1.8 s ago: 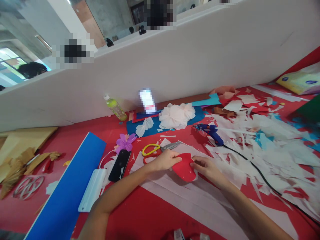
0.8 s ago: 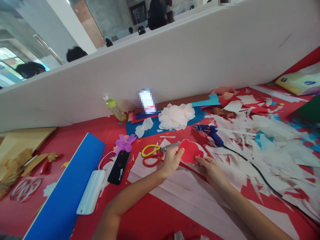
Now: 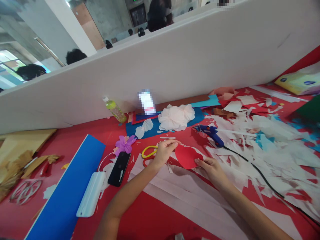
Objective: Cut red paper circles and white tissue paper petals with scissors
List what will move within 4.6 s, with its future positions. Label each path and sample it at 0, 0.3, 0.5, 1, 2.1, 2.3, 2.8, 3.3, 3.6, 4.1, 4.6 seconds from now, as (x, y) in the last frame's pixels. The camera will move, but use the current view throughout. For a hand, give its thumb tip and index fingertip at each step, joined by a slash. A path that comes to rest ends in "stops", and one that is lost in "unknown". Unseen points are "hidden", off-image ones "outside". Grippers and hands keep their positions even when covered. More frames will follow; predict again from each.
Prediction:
red paper circle backed with white tissue: (187, 156) (189, 156) (189, 155) (191, 154) (193, 155) stops
scissors with yellow and red handles: (159, 151) (161, 152) (161, 153) (164, 148) (170, 155) (169, 155) (166, 151) (172, 155) (172, 156) (172, 156) (167, 151)
left hand: (176, 142)/(180, 142) (159, 149)/(159, 145) (156, 160)/(155, 153) (158, 158)/(162, 153) (164, 163)/(167, 160) (165, 164)/(166, 161) (163, 158)/(165, 153) (167, 163)/(169, 160) (168, 164)/(170, 161) (168, 164)/(170, 164) (163, 160)/(166, 157)
right hand: (195, 159)/(195, 168) (195, 157)/(199, 168) (194, 157)/(200, 167) (196, 156)/(203, 166) (198, 158)/(203, 167) (198, 158)/(207, 168) (198, 157)/(207, 167) (199, 157)/(204, 166) stops

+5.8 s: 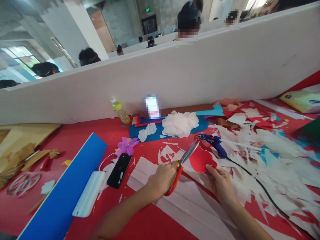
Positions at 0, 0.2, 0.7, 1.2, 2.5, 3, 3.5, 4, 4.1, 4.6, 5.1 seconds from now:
red paper circle backed with white tissue: (201, 159) (201, 158) (190, 166) (187, 170) (190, 166) (192, 166) (193, 170) stops
scissors with yellow and red handles: (179, 164) (175, 160) (164, 155) (163, 154) (164, 156) (164, 160) (164, 165) stops
left hand: (174, 171)/(177, 169) (169, 165)/(171, 165) (163, 158)/(163, 158) (181, 165)/(180, 170) (161, 163)/(158, 156) unknown
right hand: (206, 166)/(206, 170) (205, 165)/(208, 173) (196, 168)/(200, 177) (193, 171)/(195, 177) (197, 167)/(203, 178) (201, 167)/(208, 178) (201, 169)/(209, 180) stops

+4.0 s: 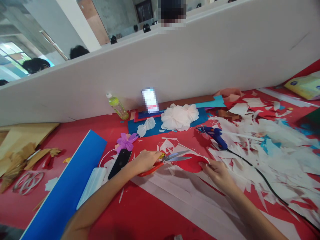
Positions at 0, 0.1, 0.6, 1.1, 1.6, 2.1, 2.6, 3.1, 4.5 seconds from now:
red paper circle backed with white tissue: (193, 163) (193, 163) (192, 163) (192, 164) (192, 163) (191, 163) (190, 164) (189, 164) (187, 172)
right hand: (200, 162)/(208, 172) (200, 162)/(209, 173) (200, 162)/(209, 173) (199, 163)/(209, 173) (199, 162)/(208, 173) (198, 162)/(207, 173) (197, 163)/(206, 173) (196, 164)/(204, 173) (193, 170)/(200, 179)

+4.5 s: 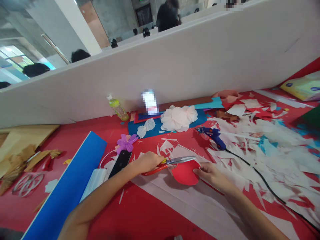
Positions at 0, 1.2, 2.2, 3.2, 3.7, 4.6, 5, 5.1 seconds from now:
red paper circle backed with white tissue: (186, 172) (186, 177) (185, 177) (185, 177) (184, 165) (181, 167) stops
scissors with yellow and red handles: (166, 163) (168, 164) (167, 165) (161, 152) stops
left hand: (162, 164)/(159, 165) (163, 164)/(161, 165) (163, 167)/(162, 167) (184, 167)/(183, 167) (181, 157)/(175, 162) (177, 160)/(172, 166) stops
right hand: (192, 169)/(200, 179) (192, 173)/(199, 181) (192, 174)/(200, 181) (191, 174)/(198, 181) (190, 165)/(194, 172) (188, 164)/(192, 173) stops

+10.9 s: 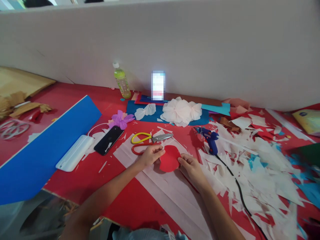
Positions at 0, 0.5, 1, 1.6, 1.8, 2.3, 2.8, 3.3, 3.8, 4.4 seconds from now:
red paper circle backed with white tissue: (170, 158) (170, 159) (170, 159) (170, 160) (170, 161) (170, 161) (170, 162) (170, 164) (169, 163) (166, 166)
scissors with yellow and red handles: (152, 140) (151, 140) (146, 140) (152, 148) (151, 148) (151, 149) (149, 149) (147, 150) (143, 145) (145, 148)
left hand: (165, 150)/(161, 154) (146, 146)/(146, 139) (140, 146)/(144, 140) (144, 152)/(147, 152) (144, 152)/(147, 152) (145, 152)/(146, 153) (141, 149)/(141, 153) (141, 151)/(138, 154) (137, 145)/(143, 145) (139, 147)/(139, 150)

